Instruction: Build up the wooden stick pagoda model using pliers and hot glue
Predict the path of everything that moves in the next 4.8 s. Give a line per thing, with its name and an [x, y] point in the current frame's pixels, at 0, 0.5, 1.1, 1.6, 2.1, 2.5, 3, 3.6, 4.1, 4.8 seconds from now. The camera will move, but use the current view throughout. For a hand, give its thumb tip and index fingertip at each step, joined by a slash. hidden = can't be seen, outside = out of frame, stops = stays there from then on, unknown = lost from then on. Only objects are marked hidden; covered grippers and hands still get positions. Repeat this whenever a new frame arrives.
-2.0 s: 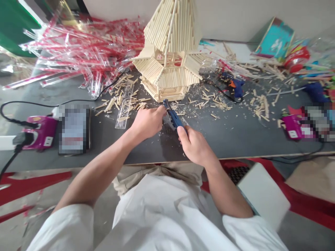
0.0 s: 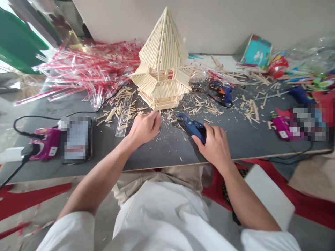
blue cutting pliers: [193, 128] [190, 139] stops
left hand: [159, 117]/[158, 124] [161, 117]/[166, 114] [161, 114]/[162, 122] [163, 116]/[164, 120] [163, 119]/[162, 124] [163, 119]/[162, 123] [165, 122]/[163, 121] [166, 121]/[163, 123] stops
right hand: [194, 136]/[204, 125] [210, 108]/[210, 107] [186, 108]/[187, 106] [167, 114]/[170, 113] [166, 119]/[166, 115] [166, 118]/[165, 117] [165, 122]/[168, 119] stops

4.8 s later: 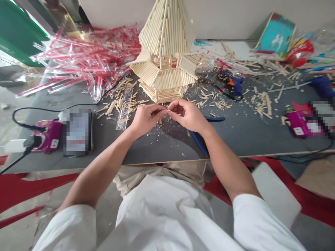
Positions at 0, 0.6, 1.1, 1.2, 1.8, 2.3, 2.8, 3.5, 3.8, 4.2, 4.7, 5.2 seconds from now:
blue cutting pliers: [194, 134] [194, 124] [181, 122] [177, 120] [172, 118] [173, 117] [173, 118] [188, 118] [186, 120] [187, 133] stops
short wooden stick piece: [167, 110] [161, 103] [162, 102] [165, 101] [165, 105] [165, 104] [166, 105] [161, 100] [157, 101] [166, 109] [162, 105] [161, 104]
left hand: [167, 112]/[167, 114] [161, 104]/[161, 107] [162, 103]/[161, 105] [163, 104]/[162, 106] [164, 106]/[164, 108] [164, 106]/[164, 107] [163, 107]/[166, 107] [160, 103]/[158, 104] [158, 99]/[155, 104] [167, 108]/[162, 113] [167, 108]/[162, 109] [155, 105]/[153, 105]
right hand: [168, 114]/[170, 111] [195, 134]/[203, 119] [183, 125]/[182, 136] [180, 124]/[177, 134] [174, 122]/[174, 132] [173, 121]/[174, 135] [171, 127]/[172, 138] [184, 126]/[193, 131] [184, 128]/[200, 120] [168, 115]/[166, 109] [162, 106]/[163, 106] [164, 104]/[166, 102]

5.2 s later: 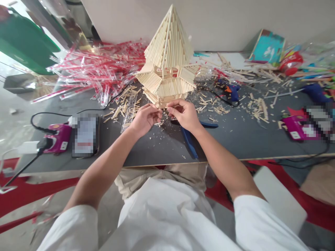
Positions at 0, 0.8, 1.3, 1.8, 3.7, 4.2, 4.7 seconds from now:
blue glue gun with orange trigger: [232, 90] [232, 90] [232, 90] [232, 90] hidden [234, 83] [189, 102]
left hand: [158, 110]/[156, 110] [163, 113]/[163, 114] [161, 114]/[162, 115] [164, 112]/[165, 113] [162, 111]/[160, 113] [152, 106]/[152, 112] [150, 103]/[150, 110]

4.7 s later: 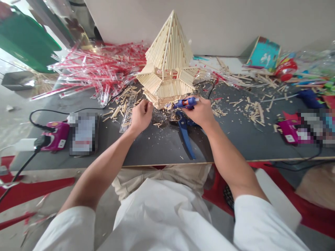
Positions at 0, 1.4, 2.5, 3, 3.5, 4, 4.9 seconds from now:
blue glue gun with orange trigger: [188, 103] [186, 99] [188, 100] [188, 100] [211, 98] [211, 96] [213, 100]
short wooden stick piece: hidden hidden hidden hidden [158, 107] [163, 109] [167, 116]
left hand: [150, 103]/[150, 110] [152, 105]/[152, 111] [152, 105]/[152, 111] [153, 105]/[151, 111] [157, 109]/[155, 110] [161, 112]/[160, 112] [168, 118]/[166, 119]
right hand: [183, 106]/[183, 101] [185, 102]/[181, 97] [186, 104]/[182, 97] [186, 106]/[183, 100] [206, 106]/[210, 105] [209, 93]/[209, 95] [169, 120]/[169, 119]

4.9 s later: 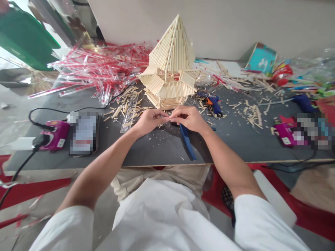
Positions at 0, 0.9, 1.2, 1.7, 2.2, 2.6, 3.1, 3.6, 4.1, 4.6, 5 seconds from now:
short wooden stick piece: [169, 117] [166, 115] [167, 115] [160, 104] [160, 103] [160, 104] [161, 104] [160, 104] [160, 104] hidden hidden
left hand: [170, 119]/[168, 120] [171, 116]/[167, 118] [170, 116]/[167, 119] [155, 108]/[156, 104] [157, 111]/[157, 103] [157, 111]/[157, 102] [158, 111]/[157, 102] [157, 111]/[157, 102] [157, 111]/[157, 103] [158, 112]/[159, 110] [171, 117]/[167, 120]
right hand: [171, 121]/[171, 120] [169, 119]/[167, 116] [169, 120]/[167, 117] [165, 107]/[164, 104] [162, 107]/[161, 104] [162, 107]/[161, 103] [163, 106]/[162, 104] [166, 106]/[161, 105] [164, 106]/[160, 106] [192, 110]/[191, 112] [218, 95]/[220, 101]

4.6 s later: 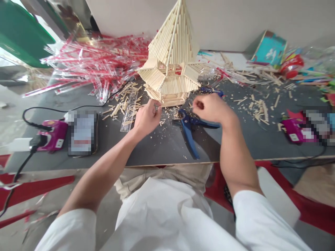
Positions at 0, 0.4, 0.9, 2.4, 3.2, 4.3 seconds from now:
blue glue gun with orange trigger: [216, 93] [218, 98] [219, 91] [211, 99] [211, 103] [214, 101]
left hand: [159, 109]/[159, 107] [172, 114]/[169, 118] [166, 115]/[167, 113] [171, 117]/[169, 115] stops
right hand: [195, 106]/[194, 109] [223, 89]/[224, 96] [212, 98]/[225, 92] [201, 105]/[204, 103] [200, 106]/[206, 105] [201, 108]/[203, 105]

